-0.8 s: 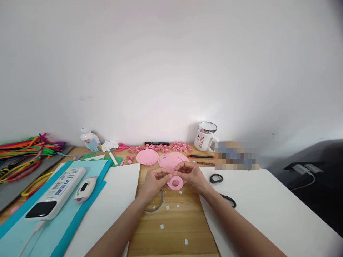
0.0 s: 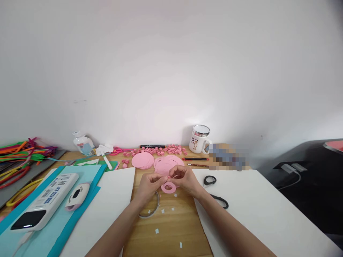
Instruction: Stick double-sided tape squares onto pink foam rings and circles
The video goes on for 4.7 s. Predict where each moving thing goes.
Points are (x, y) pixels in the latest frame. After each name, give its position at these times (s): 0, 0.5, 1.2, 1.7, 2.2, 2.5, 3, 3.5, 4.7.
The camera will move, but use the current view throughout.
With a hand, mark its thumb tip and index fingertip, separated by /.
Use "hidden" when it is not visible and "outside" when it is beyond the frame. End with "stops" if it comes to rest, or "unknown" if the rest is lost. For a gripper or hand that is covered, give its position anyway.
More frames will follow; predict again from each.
pink spiral-cut craft strip: (168, 185) (164, 180) (169, 176) (167, 180) (167, 181) (163, 176) (166, 177) (169, 177) (165, 173)
left hand: (168, 178)/(170, 179) (164, 172)/(165, 174) (170, 181)/(167, 175) (173, 188)/(171, 181) (172, 185)/(172, 186) (166, 176)/(166, 175) (169, 181)/(167, 172) (170, 180)/(170, 178) (164, 172)/(164, 170)
right hand: (169, 183)/(171, 177) (169, 176)/(167, 175) (172, 172)/(172, 165) (169, 178)/(169, 171) (168, 178)/(170, 175) (168, 180)/(166, 173) (170, 174)/(169, 168) (169, 176)/(171, 171) (167, 176)/(167, 173)

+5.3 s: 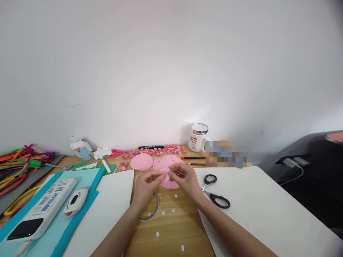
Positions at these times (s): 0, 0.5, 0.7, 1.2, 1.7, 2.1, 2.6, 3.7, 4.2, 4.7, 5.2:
left hand: (164, 177)/(164, 175) (170, 184)/(170, 184) (165, 177)/(165, 178) (162, 175)/(161, 173) (165, 178)/(165, 176) (165, 178)/(164, 173) (166, 179)/(165, 175) (165, 179)/(166, 174) (164, 179)/(167, 178) (165, 179)/(166, 175) (165, 179)/(166, 174)
right hand: (168, 173)/(170, 170) (166, 178)/(166, 172) (167, 175)/(168, 171) (163, 180)/(166, 177) (166, 176)/(168, 173) (165, 178)/(167, 175) (168, 178)/(168, 174) (166, 178)/(165, 176) (165, 178)/(166, 177) (166, 178)/(165, 177) (167, 177)/(166, 173)

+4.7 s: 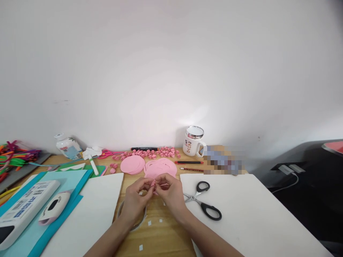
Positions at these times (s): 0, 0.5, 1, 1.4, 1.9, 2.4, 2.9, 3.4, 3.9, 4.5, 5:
right hand: (156, 185)/(154, 184) (157, 184)/(156, 180) (158, 185)/(156, 178) (158, 185)/(157, 176) (158, 183)/(158, 176) (157, 184)/(159, 178) (157, 184)/(159, 179) (157, 183)/(158, 179) (156, 183)/(158, 180) (155, 185)/(152, 183) (158, 183)/(155, 180)

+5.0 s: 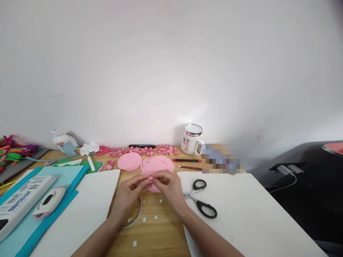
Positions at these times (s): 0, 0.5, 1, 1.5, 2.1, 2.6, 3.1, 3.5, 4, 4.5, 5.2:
left hand: (149, 181)/(150, 177) (150, 181)/(148, 172) (149, 180)/(149, 175) (149, 184)/(151, 180) (150, 182)/(149, 176) (147, 178)/(146, 172) (148, 181)/(149, 176) (147, 179)/(149, 175) (147, 180)/(149, 176) (150, 182)/(151, 179) (149, 181)/(146, 170)

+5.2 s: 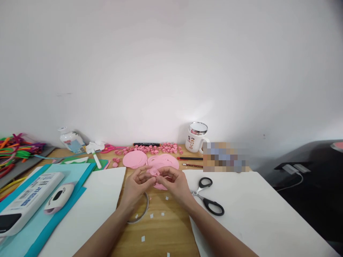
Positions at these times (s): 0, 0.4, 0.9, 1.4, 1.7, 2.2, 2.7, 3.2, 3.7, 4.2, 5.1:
left hand: (156, 177)/(152, 167) (156, 177)/(151, 165) (156, 178)/(153, 167) (158, 180)/(157, 170) (158, 181)/(159, 173) (157, 180)/(159, 177) (155, 179)/(157, 176) (155, 178)/(157, 174) (154, 177)/(156, 173) (155, 177)/(155, 174) (158, 180)/(157, 177)
right hand: (157, 177)/(157, 174) (156, 179)/(152, 176) (157, 177)/(152, 178) (158, 180)/(150, 180) (158, 179)/(149, 179) (161, 176)/(153, 172) (160, 179)/(154, 177) (158, 179)/(155, 177) (156, 179)/(157, 180) (157, 177)/(157, 175) (156, 179)/(156, 178)

